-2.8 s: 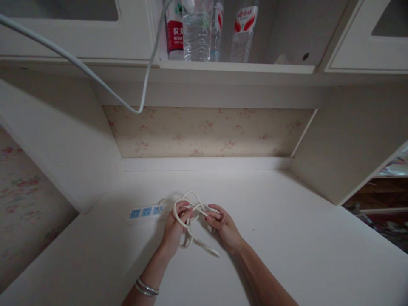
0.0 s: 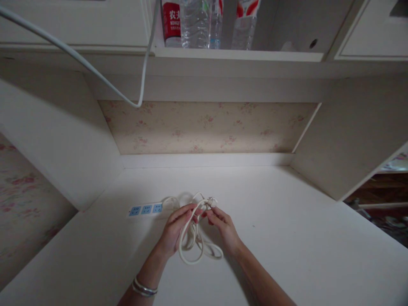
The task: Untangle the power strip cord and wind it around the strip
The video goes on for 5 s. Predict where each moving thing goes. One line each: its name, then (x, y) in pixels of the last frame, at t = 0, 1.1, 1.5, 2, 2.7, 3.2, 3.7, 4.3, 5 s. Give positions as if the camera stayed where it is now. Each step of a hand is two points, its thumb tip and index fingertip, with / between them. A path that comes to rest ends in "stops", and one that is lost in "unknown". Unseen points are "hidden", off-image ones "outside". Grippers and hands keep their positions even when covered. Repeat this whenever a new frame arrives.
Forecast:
left hand: (190, 213)/(194, 206) (202, 224)/(200, 221) (191, 210)/(193, 217) (184, 203)/(186, 207) (183, 202)/(186, 202) (186, 202)/(189, 207) (192, 206)/(195, 205) (188, 204)/(192, 208) (191, 206)/(193, 215)
right hand: (209, 213)/(204, 216) (250, 196)/(248, 195) (268, 195)/(263, 194) (272, 197)/(267, 197) (232, 205)/(227, 208) (213, 220)/(214, 232) (200, 213)/(202, 217) (201, 224)/(191, 212) (204, 220)/(197, 220)

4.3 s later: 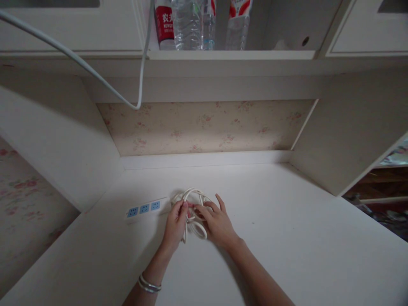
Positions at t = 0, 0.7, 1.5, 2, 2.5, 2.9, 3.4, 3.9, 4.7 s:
white power strip with blue sockets and cord: (145, 209) (145, 211) (141, 212) (140, 211) (136, 212) stops
left hand: (188, 203)/(192, 207) (191, 205)/(193, 213) (177, 199)/(180, 204) (175, 199)/(179, 206) (169, 198)/(173, 205) (180, 200)/(184, 205) (199, 212)/(203, 211) (200, 212)/(206, 214) (199, 210)/(203, 218)
right hand: (201, 222)/(191, 211) (204, 219)/(196, 218) (196, 223)/(197, 215) (213, 219)/(212, 215) (247, 198)/(251, 200) (229, 213)/(227, 208) (219, 219)/(214, 211) (219, 208)/(211, 206) (220, 221)/(213, 221)

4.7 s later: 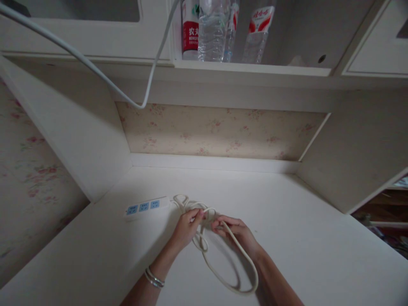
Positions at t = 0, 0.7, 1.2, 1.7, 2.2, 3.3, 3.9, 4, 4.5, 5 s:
left hand: (204, 211)/(207, 220) (210, 219)/(215, 225) (211, 223)/(210, 232) (211, 224)/(208, 234) (210, 224)/(202, 236) (177, 210)/(179, 203) (180, 211)/(185, 208) (180, 210)/(184, 207) (181, 204)/(180, 212) (182, 206)/(184, 204)
right hand: (224, 224)/(217, 224) (218, 218)/(217, 206) (226, 216)/(220, 216) (238, 202)/(232, 203) (274, 201)/(270, 200) (285, 202)/(279, 198) (275, 204)/(276, 206) (273, 204)/(276, 206) (272, 203)/(276, 202) (267, 200)/(271, 208)

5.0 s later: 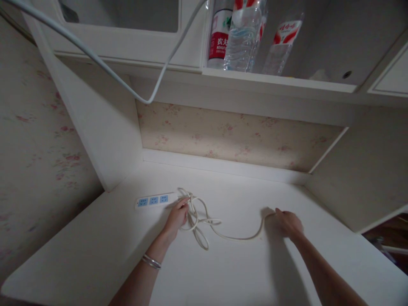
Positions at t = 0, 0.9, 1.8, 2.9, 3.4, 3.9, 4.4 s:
left hand: (190, 204)/(191, 202) (192, 208)/(196, 206) (198, 209)/(197, 211) (175, 191)/(174, 200) (179, 199)/(173, 199) (179, 194)/(184, 197) (178, 197)/(176, 202)
right hand: (273, 208)/(277, 217) (236, 204)/(234, 206) (202, 201)/(200, 195) (251, 213)/(249, 209) (267, 216)/(264, 210) (271, 216)/(268, 212) (276, 216)/(274, 211)

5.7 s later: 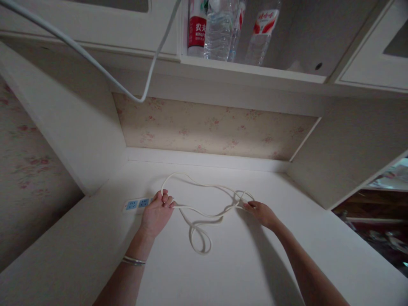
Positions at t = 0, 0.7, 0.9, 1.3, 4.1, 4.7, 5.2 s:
white power strip with blue sockets and cord: (143, 203) (143, 202) (143, 203) (144, 202) (116, 188) (74, 205) (87, 210)
left hand: (163, 193)/(165, 192) (179, 214)/(179, 219) (209, 233)/(213, 241) (265, 283)/(269, 290) unknown
right hand: (245, 203)/(249, 210) (270, 195)/(264, 197) (269, 198)/(264, 200) (273, 203)/(269, 205) (217, 205)/(215, 197) (260, 190)/(258, 192) (260, 190)/(260, 192)

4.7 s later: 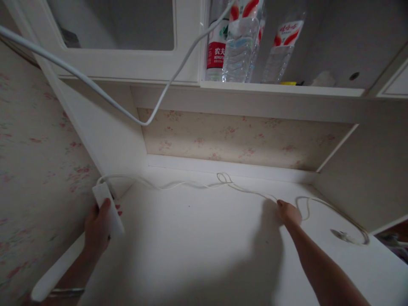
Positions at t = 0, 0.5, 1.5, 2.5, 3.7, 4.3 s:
white power strip with blue sockets and cord: (108, 210) (118, 215) (199, 206) (206, 228) (207, 237) (220, 233)
left hand: (112, 200)/(113, 199) (126, 203)/(115, 200) (195, 214)/(204, 194) (197, 238)/(215, 211) (202, 245)/(221, 232) (219, 248)/(235, 211)
right hand: (280, 204)/(277, 205) (280, 203)/(280, 204) (190, 222)/(189, 227) (219, 217)/(222, 219) (223, 229)/(230, 216) (227, 212)/(225, 224)

